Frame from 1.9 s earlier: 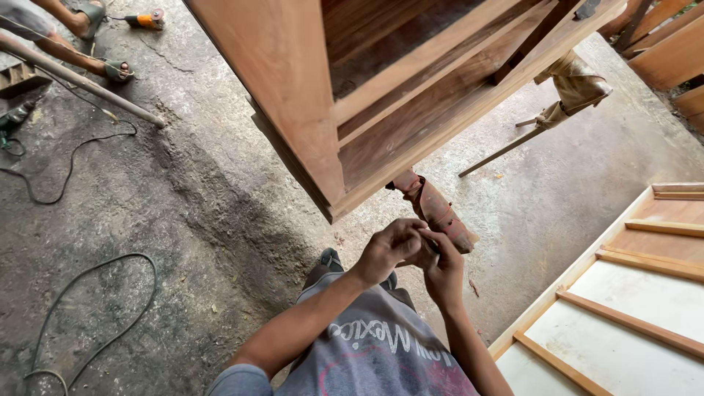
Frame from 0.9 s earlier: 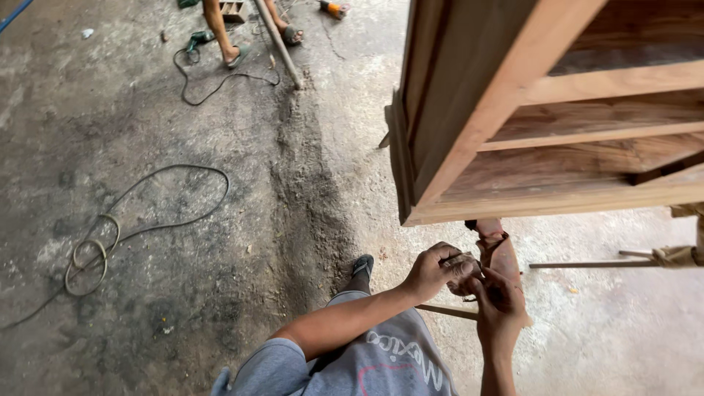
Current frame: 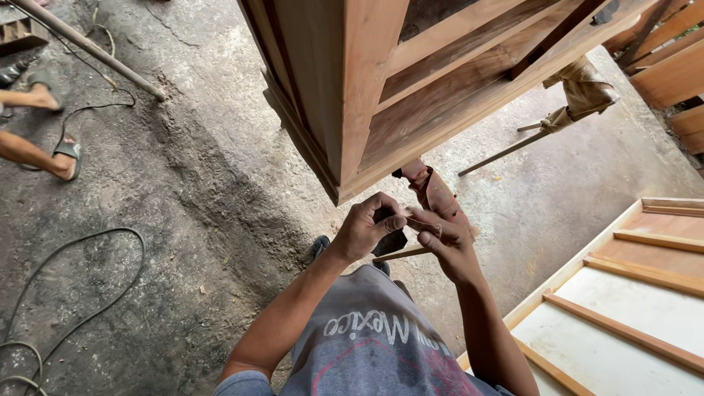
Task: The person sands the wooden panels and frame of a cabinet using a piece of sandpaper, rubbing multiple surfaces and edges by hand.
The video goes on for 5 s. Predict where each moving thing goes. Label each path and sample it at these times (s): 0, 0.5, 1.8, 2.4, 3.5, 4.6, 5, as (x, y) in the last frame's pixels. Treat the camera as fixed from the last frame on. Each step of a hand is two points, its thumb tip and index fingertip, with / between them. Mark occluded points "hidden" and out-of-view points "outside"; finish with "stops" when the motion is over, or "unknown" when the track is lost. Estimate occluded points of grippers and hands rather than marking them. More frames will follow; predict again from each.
dark gray sandpaper piece: (389, 241) (364, 224) (377, 195) hidden hidden hidden (334, 201)
folded brown sandpaper piece: (424, 223) (442, 171) (462, 85) hidden hidden hidden (428, 171)
left hand: (403, 223)/(399, 217) (371, 204)/(369, 192) (393, 192)/(380, 159) (381, 185)/(382, 159) (384, 181)/(384, 155) (383, 174)/(384, 146) (348, 191)/(331, 162)
right hand: (424, 236)/(417, 211) (450, 176)/(435, 166) (451, 85)/(448, 77) (457, 91)/(445, 88) (457, 99)/(450, 87) (456, 82)/(446, 85) (426, 177)/(426, 161)

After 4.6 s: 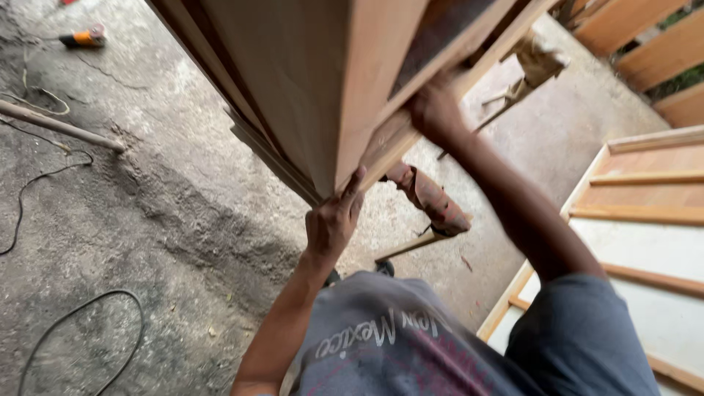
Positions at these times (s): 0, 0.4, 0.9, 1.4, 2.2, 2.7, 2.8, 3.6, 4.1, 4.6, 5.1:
dark gray sandpaper piece: hidden (319, 232) (325, 207) (338, 289) (269, 298) (245, 269) (240, 256) (238, 212) (319, 137) (331, 27) (296, 157)
folded brown sandpaper piece: hidden (407, 179) (415, 264) (401, 274) (286, 272) (281, 241) (279, 247) (319, 244) (365, 264) (365, 253) (367, 264)
left hand: (363, 193)/(357, 167) (331, 218)/(308, 195) (334, 191)/(298, 169) (345, 267)/(344, 257) (272, 276)/(267, 260) (240, 239)/(246, 232) (231, 226)/(241, 226) (233, 219)/(233, 192) (305, 146)/(297, 121) (304, 134)/(301, 108) (293, 157)/(289, 134)
right hand: (416, 86)/(408, 90) (407, 185)/(403, 170) (416, 264)/(405, 260) (399, 275)/(391, 264) (280, 280)/(274, 268) (281, 245)/(276, 238) (282, 248)/(278, 241) (318, 252)/(315, 242) (363, 262)/(355, 257) (371, 257)/(365, 250) (371, 264)/(367, 257)

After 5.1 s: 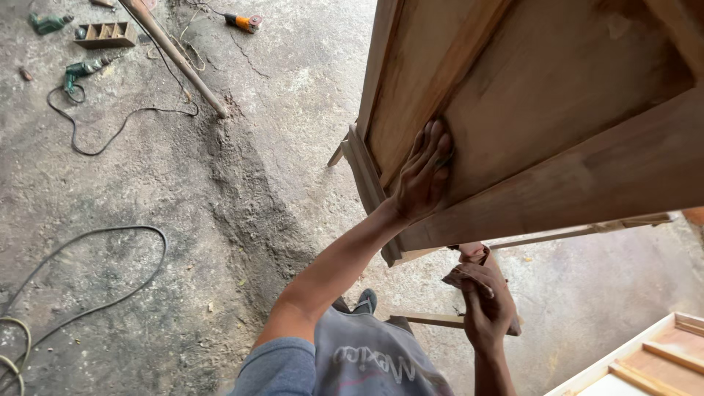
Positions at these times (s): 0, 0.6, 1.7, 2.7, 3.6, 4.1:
dark gray sandpaper piece: (444, 161) (369, 200) (370, 265) (395, 305) (558, 222) (572, 225)
folded brown sandpaper piece: (461, 278) (437, 264) hidden hidden hidden hidden
left hand: (442, 159)/(448, 140) (359, 208)/(372, 200) (361, 266)/(359, 259) (392, 280)/(395, 264) (418, 188)/(459, 158) (415, 158)/(458, 132)
right hand: (464, 280)/(464, 272) (434, 269)/(434, 260) (369, 273)/(375, 258) (384, 294)/(398, 275) (520, 221)/(565, 228) (547, 188)/(588, 195)

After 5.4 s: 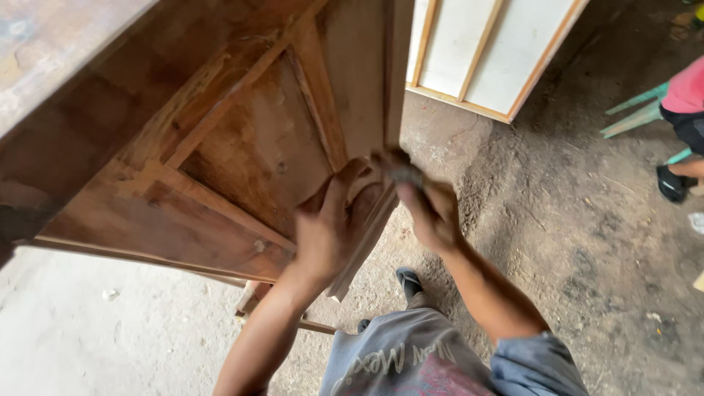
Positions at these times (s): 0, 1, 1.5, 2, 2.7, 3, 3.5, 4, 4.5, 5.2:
dark gray sandpaper piece: (403, 173) hidden hidden hidden (335, 88) (348, 85) (375, 60) (383, 75) (388, 96) (386, 173)
left hand: (378, 187)/(367, 168) (3, 239)/(4, 183) (9, 252)/(33, 197) (22, 209)/(46, 169) (351, 222)/(323, 182) (345, 226)/(331, 190) (343, 233)/(344, 201) (343, 234)/(347, 203) (353, 226)/(362, 191) (366, 235)/(354, 202)
right hand: (407, 186)/(387, 162) outside (334, 11)/(326, 4) (348, 6)/outside (336, 115)/(332, 95) (355, 77)/(355, 69) (358, 66)/(357, 57) (376, 95)/(376, 78) (369, 118)/(366, 101) (376, 189)/(371, 169)

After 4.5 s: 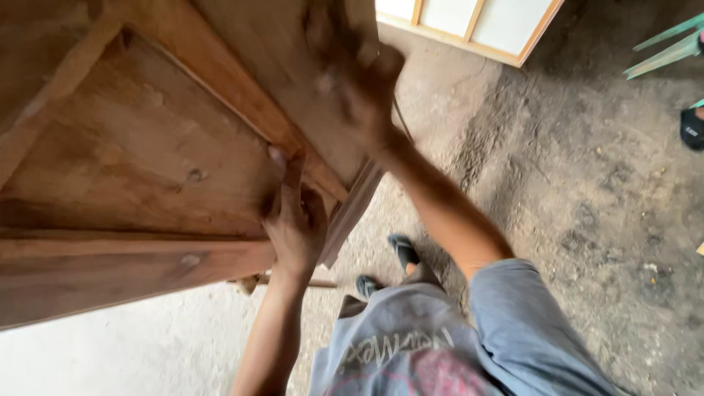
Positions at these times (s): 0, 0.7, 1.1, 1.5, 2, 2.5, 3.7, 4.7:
dark gray sandpaper piece: (339, 42) (349, 132) (355, 152) (348, 135) (351, 132) (373, 167) (366, 149) (361, 144)
left hand: (296, 190)/(296, 152) (312, 199)/(288, 165) (317, 201)/(289, 160) (313, 200)/(287, 159) (304, 200)/(277, 161) (298, 196)/(280, 161) (327, 213)/(310, 176) (324, 216)/(303, 182)
right hand: (321, 69)/(312, 49) (337, 150)/(332, 128) (341, 169)/(326, 152) (332, 152)/(331, 156) (346, 151)/(338, 126) (371, 164)/(361, 146) (361, 147)/(362, 126) (359, 150)/(358, 136)

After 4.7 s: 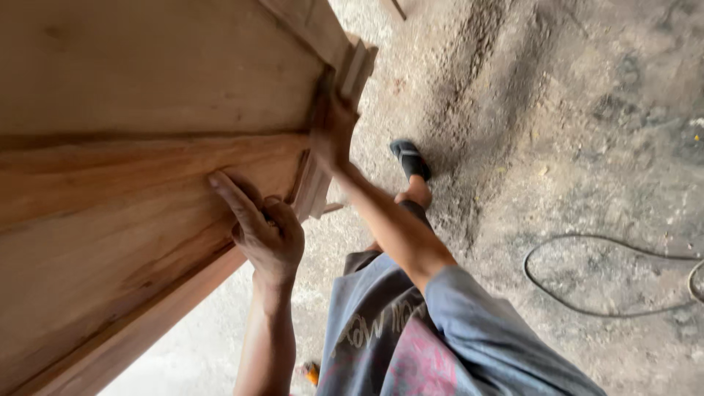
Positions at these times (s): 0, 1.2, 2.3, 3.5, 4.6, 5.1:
dark gray sandpaper piece: (326, 86) hidden (359, 154) (335, 119) outside (290, 102)
left hand: (261, 204)/(209, 178) (276, 204)/(247, 161) (354, 162)/(345, 153) (311, 142)/(299, 130) (250, 150)/(215, 116) (240, 153)/(203, 119)
right hand: (322, 95)/(321, 75) outside (373, 147)/(360, 138) (330, 127)/(325, 116) outside (276, 97)/(286, 100)

